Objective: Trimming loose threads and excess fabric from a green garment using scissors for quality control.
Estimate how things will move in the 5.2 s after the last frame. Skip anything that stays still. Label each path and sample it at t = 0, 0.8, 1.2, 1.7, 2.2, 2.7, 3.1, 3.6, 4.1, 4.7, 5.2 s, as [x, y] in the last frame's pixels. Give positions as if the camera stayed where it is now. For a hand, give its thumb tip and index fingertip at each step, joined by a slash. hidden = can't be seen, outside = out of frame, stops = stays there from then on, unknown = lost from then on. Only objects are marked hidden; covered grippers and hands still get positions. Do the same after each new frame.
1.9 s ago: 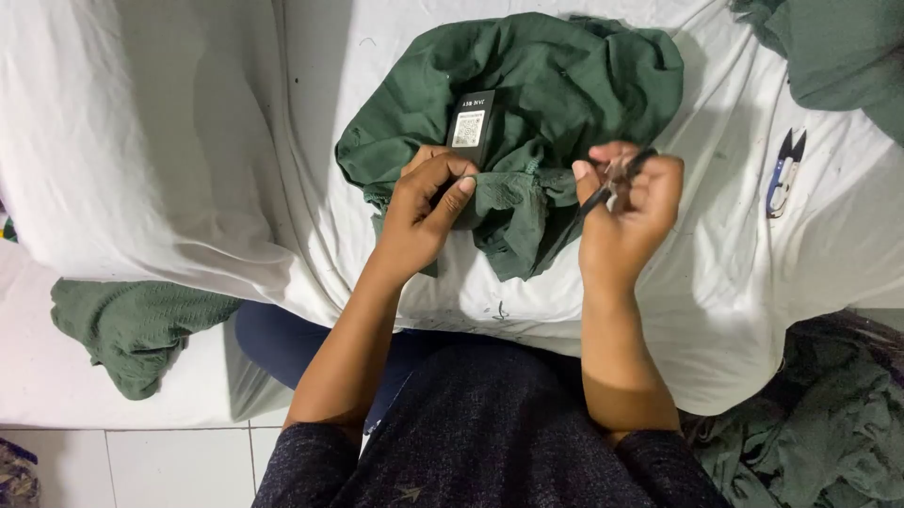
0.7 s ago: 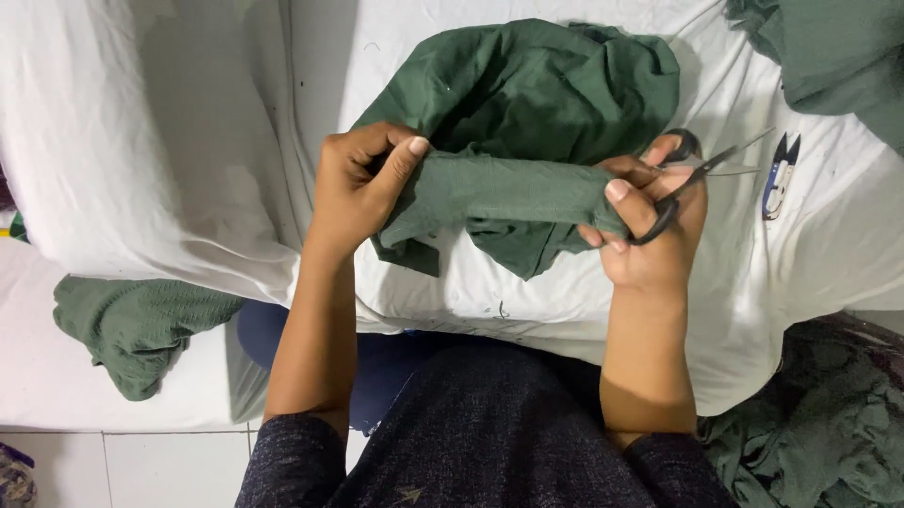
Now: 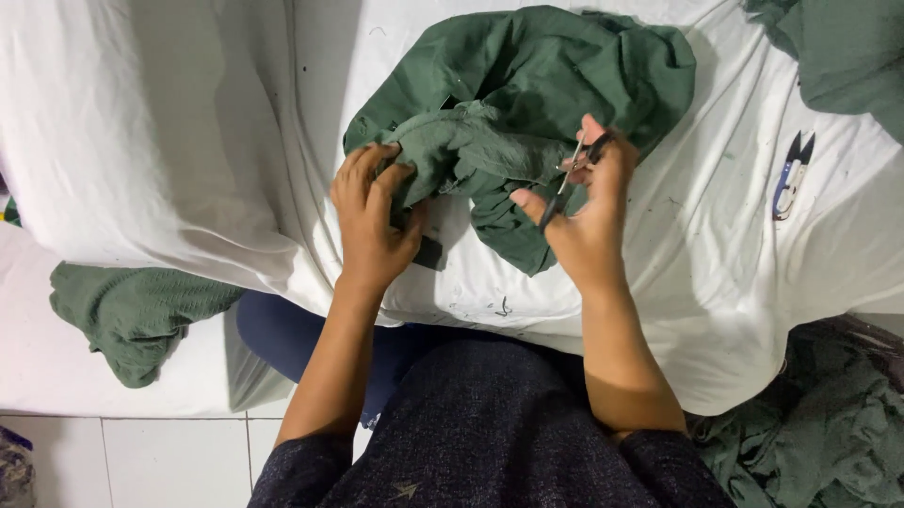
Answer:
black-handled scissors: [571, 169] [572, 178] [468, 230] [527, 246] [514, 184] [581, 155] [535, 203] [552, 201] [584, 211] [642, 143] [654, 126]
left hand: [423, 189]/[408, 167] [424, 189]/[429, 177] [448, 186]/[453, 187] [440, 185]/[444, 183] [452, 183]/[449, 172] [448, 174]/[450, 190] [455, 173]/[467, 189] [444, 173]/[456, 185] [426, 146]/[442, 163] [413, 139]/[420, 155] [407, 213]/[388, 172]
right hand: [511, 190]/[589, 122] [520, 186]/[564, 148] [448, 204]/[471, 209] [479, 233]/[513, 228] [501, 179]/[516, 171] [536, 153]/[582, 142] [478, 188]/[524, 192] [495, 192]/[548, 183] [531, 211]/[568, 198] [583, 140]/[624, 136] [609, 116]/[644, 124]

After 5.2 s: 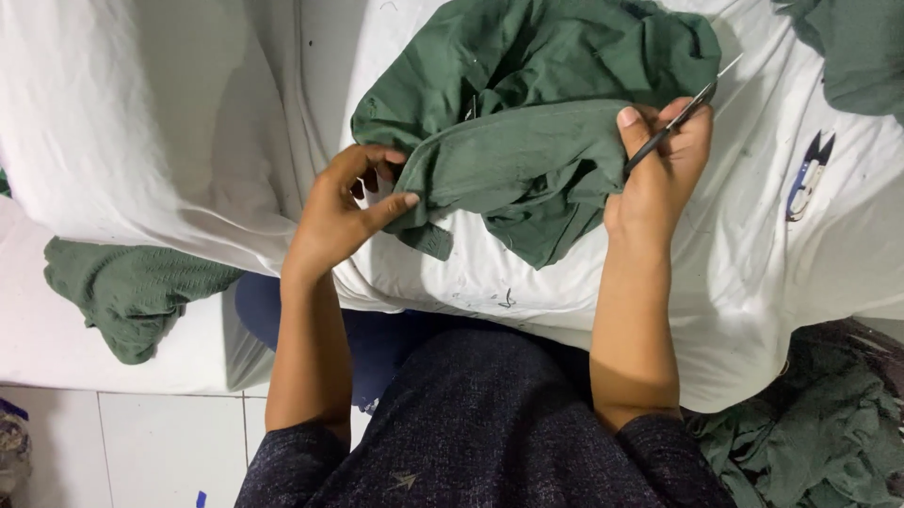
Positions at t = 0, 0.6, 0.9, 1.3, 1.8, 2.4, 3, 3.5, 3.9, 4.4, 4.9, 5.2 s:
green garment with tag: [537, 113] [537, 114] [542, 107] [537, 113] [545, 112] [546, 104] [546, 106] [546, 117] [548, 126] [556, 129] [561, 121] [563, 110]
black-handled scissors: [678, 120] [582, 192] [520, 194] [582, 168] [557, 201] [532, 218] [539, 228] [541, 234] [540, 249] [541, 243] [556, 239] [549, 216]
left hand: [417, 201]/[399, 157] [405, 192]/[408, 184] [411, 196]/[415, 189] [448, 181]/[442, 179] [484, 183]/[473, 142] [501, 184]/[478, 155] [517, 189]/[485, 169] [517, 194]/[481, 176] [517, 204]/[481, 186] [518, 205]/[486, 200] [518, 188]/[485, 188] [512, 170]/[477, 149]
right hand: [632, 107]/[668, 118] [536, 174]/[585, 180] [487, 180]/[519, 173] [535, 165]/[586, 147] [523, 227]/[573, 204] [535, 243]/[569, 232] [542, 251]/[568, 256] [544, 255]/[565, 269] [543, 273]/[566, 282] [548, 258]/[572, 273] [555, 258]/[582, 271] [543, 240]/[578, 238]

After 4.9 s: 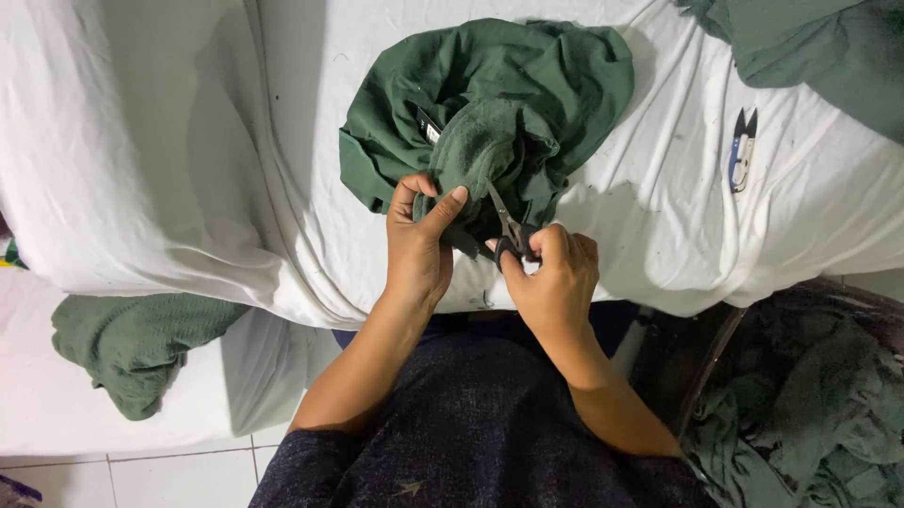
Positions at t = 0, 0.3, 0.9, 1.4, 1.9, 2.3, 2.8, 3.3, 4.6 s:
black-handled scissors: [508, 229] [499, 209] [499, 215] [505, 214] [526, 211] [528, 176] [521, 180] [508, 169] [562, 183]
left hand: [461, 184]/[433, 189] [449, 168]/[419, 156] [447, 178]/[442, 157] [445, 177]/[442, 163] [439, 184]/[428, 147] [446, 190]/[418, 144] [446, 192]/[424, 167] [465, 198]/[429, 152] [480, 189]/[466, 153]
right hand: [512, 247]/[533, 252] [499, 232]/[525, 223] [497, 241]/[527, 232] [490, 238]/[531, 232] [501, 230]/[541, 220] [498, 189]/[537, 170] [496, 202]/[531, 179] [486, 184]/[525, 159] [517, 185]/[558, 165]

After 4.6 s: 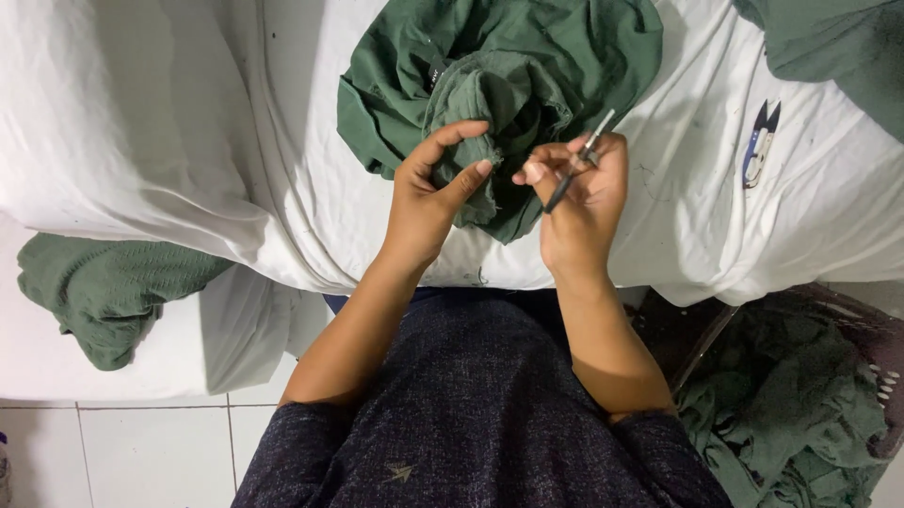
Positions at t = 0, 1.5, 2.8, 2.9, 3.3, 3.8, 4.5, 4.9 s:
black-handled scissors: [578, 162] [560, 178] [518, 210] [513, 213] [502, 205] [511, 204] [547, 182] [550, 167]
left hand: [489, 160]/[478, 119] [482, 167]/[458, 98] [481, 168]/[415, 74] [481, 169]/[415, 76] [481, 170]/[420, 79] [480, 167]/[420, 79] [477, 165]/[415, 78] [451, 155]/[412, 81]
right hand: [529, 160]/[575, 142] [528, 200]/[565, 194] [500, 239]/[537, 214] [495, 241]/[533, 216] [486, 232]/[530, 213] [494, 222]/[542, 214] [516, 203]/[554, 200] [508, 192]/[538, 177]

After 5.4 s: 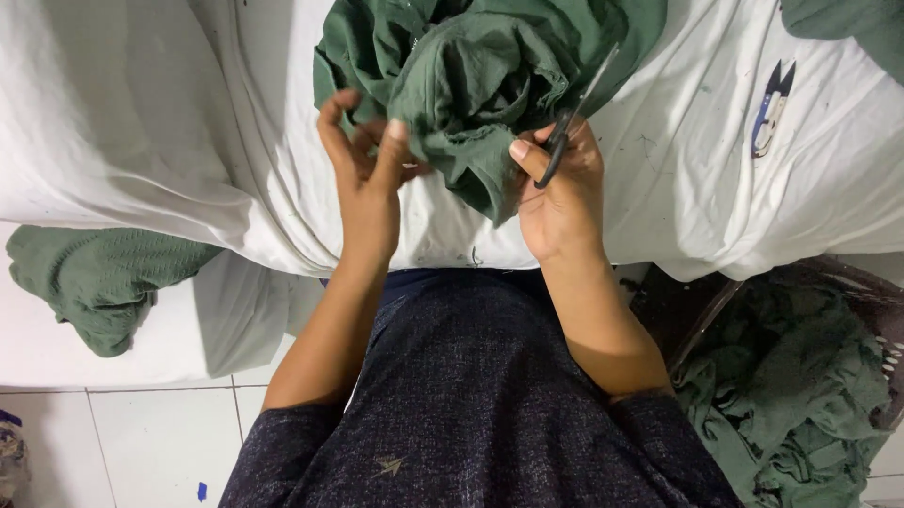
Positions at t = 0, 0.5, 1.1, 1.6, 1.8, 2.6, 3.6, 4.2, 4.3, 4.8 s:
black-handled scissors: [569, 124] [563, 142] [591, 162] [520, 183] [562, 175] [559, 182] [544, 167] [591, 162] [632, 148] [553, 94]
left hand: [399, 125]/[361, 99] [458, 159]/[393, 100] [456, 161]/[383, 96] [474, 164]/[372, 90] [468, 160]/[369, 89] [467, 161]/[367, 90] [440, 141]/[346, 85] [424, 147]/[357, 95] [387, 145]/[380, 132] [392, 128]/[317, 70]
right hand: [515, 147]/[543, 140] [504, 154]/[539, 152] [545, 154]/[573, 162] [496, 169]/[534, 179] [527, 155]/[552, 160] [529, 156]/[555, 170] [506, 178]/[528, 169] [542, 156]/[565, 163] [578, 143]/[596, 154] [550, 113]/[575, 106]

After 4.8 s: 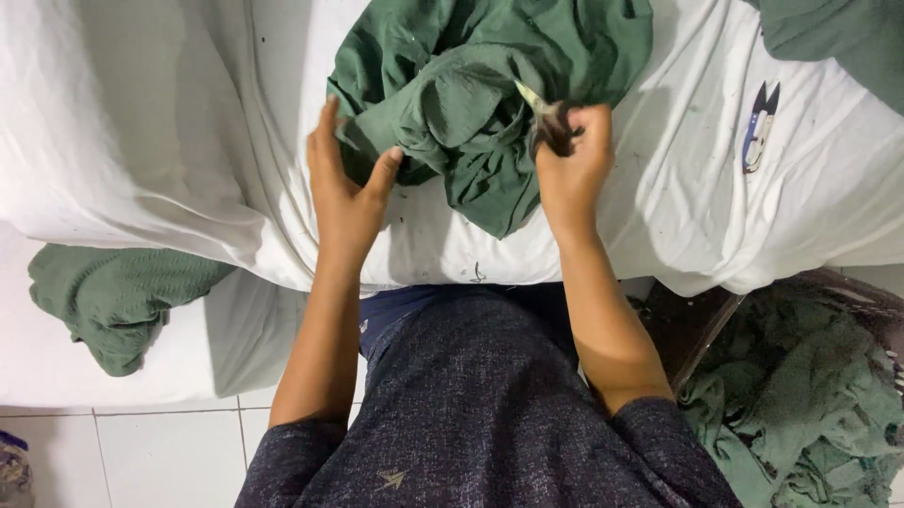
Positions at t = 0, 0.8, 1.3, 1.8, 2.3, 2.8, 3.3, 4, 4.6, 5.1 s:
green garment with tag: [489, 85] [486, 84] [486, 88] [477, 99] [468, 107] [477, 101] stops
black-handled scissors: [547, 116] [556, 132] [537, 203] [523, 162] [575, 148] [594, 144] [537, 173] [559, 195] [482, 170] [534, 204]
left hand: [396, 149]/[328, 97] [392, 169]/[390, 157] [399, 184]/[393, 153] [339, 196]/[335, 105] [268, 148]/[276, 114] [391, 169]/[394, 139] [375, 178]/[388, 139] [414, 119]/[409, 113] [414, 126]/[409, 121] [420, 130]/[419, 119]
right hand: [544, 133]/[567, 127] [542, 139]/[571, 132] [507, 218]/[539, 192] [503, 172]/[539, 156] [546, 152]/[581, 146] [577, 149]/[601, 140] [518, 163]/[547, 163] [527, 190]/[560, 181] [481, 162]/[494, 155] [501, 217]/[519, 199]

